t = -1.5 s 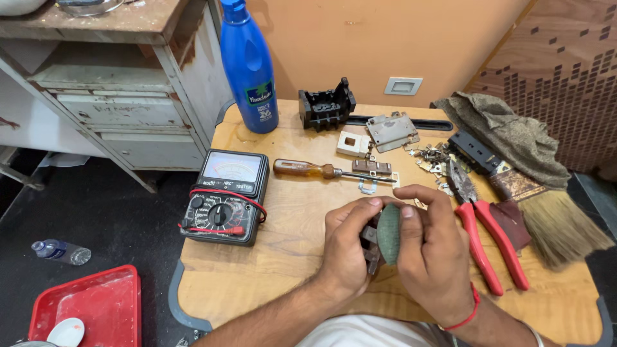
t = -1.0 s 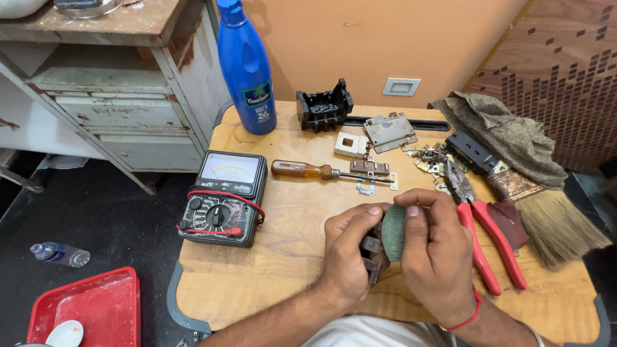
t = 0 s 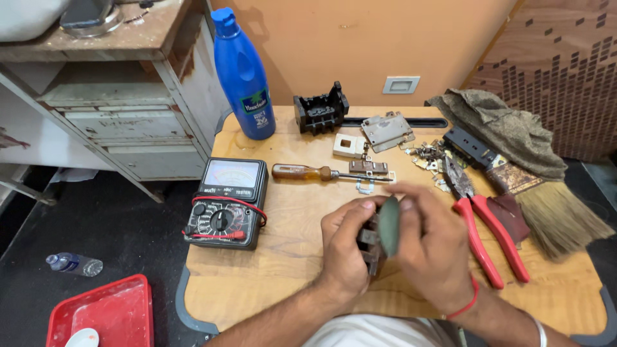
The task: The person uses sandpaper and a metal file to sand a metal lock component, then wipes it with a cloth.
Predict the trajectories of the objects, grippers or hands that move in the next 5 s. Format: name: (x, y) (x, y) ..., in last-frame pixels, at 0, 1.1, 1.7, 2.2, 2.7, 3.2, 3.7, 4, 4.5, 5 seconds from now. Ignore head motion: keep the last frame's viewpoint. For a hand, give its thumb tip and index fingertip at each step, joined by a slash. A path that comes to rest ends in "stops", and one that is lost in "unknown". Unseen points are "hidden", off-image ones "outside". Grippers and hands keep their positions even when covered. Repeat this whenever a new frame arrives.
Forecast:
green sandpaper piece: (389, 227) (395, 220) (390, 232) (388, 226) (386, 225) (389, 231) (385, 239) (431, 201) (447, 204) (420, 210)
brown and metal lock component: (369, 243) (374, 244) (371, 244) (367, 239) (365, 237) (366, 237) (367, 236) (366, 233) (392, 202) (375, 208)
left hand: (365, 206)/(389, 205) (372, 207)/(393, 210) (368, 205)/(390, 207) (366, 203)/(389, 209) (367, 197)/(368, 213) (366, 198)/(366, 214) (367, 200)/(365, 216) (363, 194)/(374, 209) (380, 206)/(385, 179) (393, 216)/(385, 186)
right hand: (408, 206)/(393, 190) (417, 203)/(400, 186) (409, 201)/(393, 184) (408, 198)/(403, 179) (406, 207)/(395, 203) (404, 219)/(392, 215) (404, 210)/(397, 201) (442, 178)/(428, 175) (418, 211)/(419, 197) (434, 188)/(422, 173)

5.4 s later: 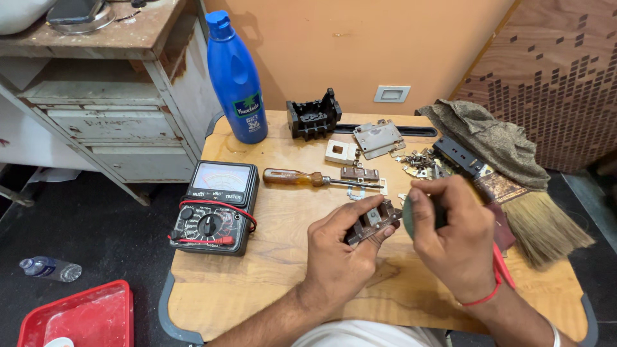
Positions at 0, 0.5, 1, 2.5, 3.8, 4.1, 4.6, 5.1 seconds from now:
green sandpaper piece: (409, 216) (406, 212) (407, 204) (408, 209) (403, 228) (401, 235) (402, 237) (413, 229)
left hand: (388, 229)/(381, 199) (384, 229)/(380, 201) (387, 227)/(380, 199) (389, 227)/(379, 200) (389, 227)/(378, 198) (391, 229)/(383, 201) (394, 229)/(383, 195) (409, 243)/(398, 201)
right hand: (416, 192)/(421, 187) (416, 192)/(419, 191) (421, 183)/(422, 179) (413, 187)/(411, 183) (418, 203)/(416, 196) (414, 202)/(412, 196) (415, 201)/(413, 194) (428, 195)/(427, 190)

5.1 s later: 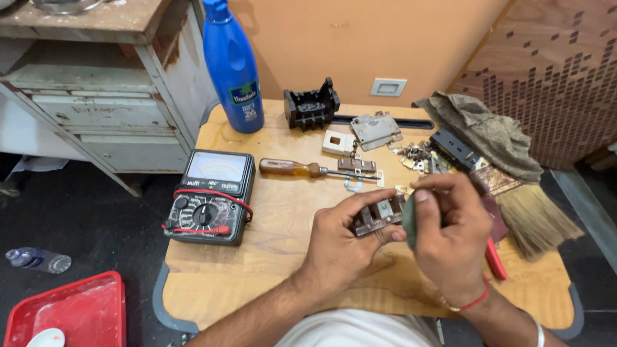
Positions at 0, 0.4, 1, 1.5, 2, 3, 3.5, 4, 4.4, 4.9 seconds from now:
green sandpaper piece: (409, 220) (428, 194) (400, 222) (401, 220) (401, 212) (486, 193) (422, 210) (394, 217) (388, 231) (396, 210)
brown and metal lock component: (380, 214) (392, 216) (375, 214) (375, 215) (376, 219) (390, 215) (383, 211) (373, 218) stops
left hand: (405, 233)/(395, 192) (400, 232)/(406, 192) (374, 228)/(391, 187) (383, 232)/(391, 197) (389, 232)/(395, 201) (397, 235)/(405, 195) (391, 223)/(383, 198) (383, 225)/(381, 202) (375, 230)/(385, 197) (385, 227)/(382, 200)
right hand: (425, 186)/(423, 180) (446, 169)/(450, 168) (421, 194)/(430, 188) (417, 194)/(432, 190) (418, 189)/(434, 185) (498, 169)/(520, 166) (435, 194)/(422, 178) (408, 192)/(399, 182) (406, 203)/(397, 191) (412, 195)/(403, 183)

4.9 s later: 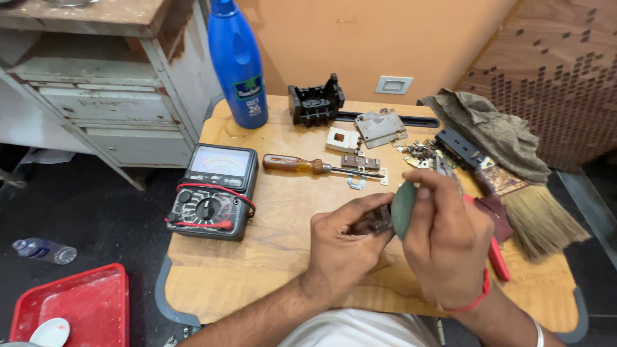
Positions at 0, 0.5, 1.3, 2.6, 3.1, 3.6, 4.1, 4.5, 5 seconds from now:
green sandpaper piece: (403, 208) (395, 221) (402, 214) (416, 177) (377, 206) (369, 221) (395, 193) (388, 199) (477, 164)
brown and metal lock component: (376, 220) (369, 212) (385, 211) (375, 186) (375, 181) (379, 185) (373, 194) (374, 191) (382, 192)
left hand: (391, 226)/(388, 198) (386, 218)/(383, 189) (389, 228)/(373, 206) (382, 205)/(367, 177) (378, 207)/(366, 180) (381, 212)/(365, 185) stops
right hand: (420, 193)/(410, 181) (411, 198)/(397, 185) (419, 208)/(416, 202) (436, 182)/(447, 167) (398, 213)/(405, 215) (389, 228)/(400, 231) (395, 216)/(405, 218) (396, 220)/(402, 223) (489, 169)/(505, 168)

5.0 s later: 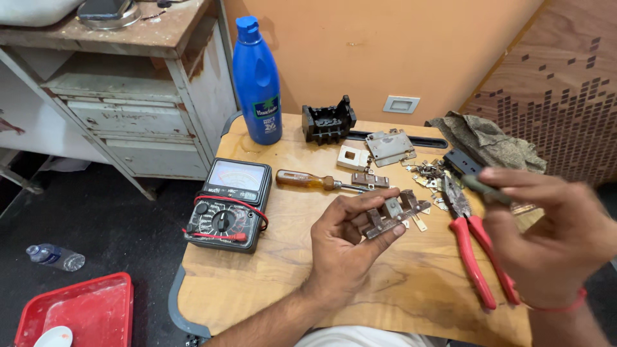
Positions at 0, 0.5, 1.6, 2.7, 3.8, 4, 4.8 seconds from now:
green sandpaper piece: (485, 188) (441, 210) (446, 214) (431, 221) (432, 211) (414, 219) (408, 221)
brown and metal lock component: (392, 212) (384, 205) (417, 237) (408, 231) (392, 220) (392, 225) (403, 246)
left hand: (395, 232)/(379, 205) (389, 224)/(372, 199) (413, 247)/(413, 207) (402, 238)/(388, 183) (391, 222)/(388, 188) (396, 227)/(390, 188) (408, 238)/(407, 201)
right hand: (497, 193)/(513, 193) (464, 210)/(466, 187) (456, 190)/(438, 187) (438, 200)/(423, 194) (442, 192)/(427, 186) (431, 199)/(418, 195) (417, 206)/(410, 198)

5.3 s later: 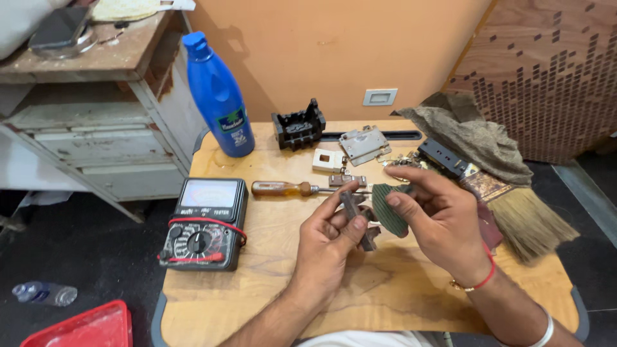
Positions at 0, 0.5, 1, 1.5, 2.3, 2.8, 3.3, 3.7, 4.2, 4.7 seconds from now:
green sandpaper piece: (389, 210) (383, 199) (384, 208) (385, 207) (390, 198) (391, 198) (415, 186) (394, 203) (394, 200) (391, 207)
brown and metal lock component: (359, 220) (372, 224) (371, 232) (366, 205) (371, 219) (373, 218) (375, 221) (378, 229) (379, 224) (372, 221)
left hand: (364, 219)/(357, 183) (375, 225)/(378, 193) (369, 222)/(376, 196) (354, 185)/(378, 176) (359, 193)/(383, 188) (361, 196)/(382, 191) (363, 195)/(389, 200) (382, 214)/(389, 217) (393, 226)/(395, 230) (385, 221)/(387, 218)
right hand: (390, 200)/(387, 178) (388, 190)/(385, 183) (394, 184)/(390, 178) (400, 184)/(402, 176) (399, 180)/(403, 180) (400, 183)/(404, 185) (424, 161)/(420, 161) (396, 183)/(399, 183) (399, 178)/(404, 181) (399, 183)/(406, 185)

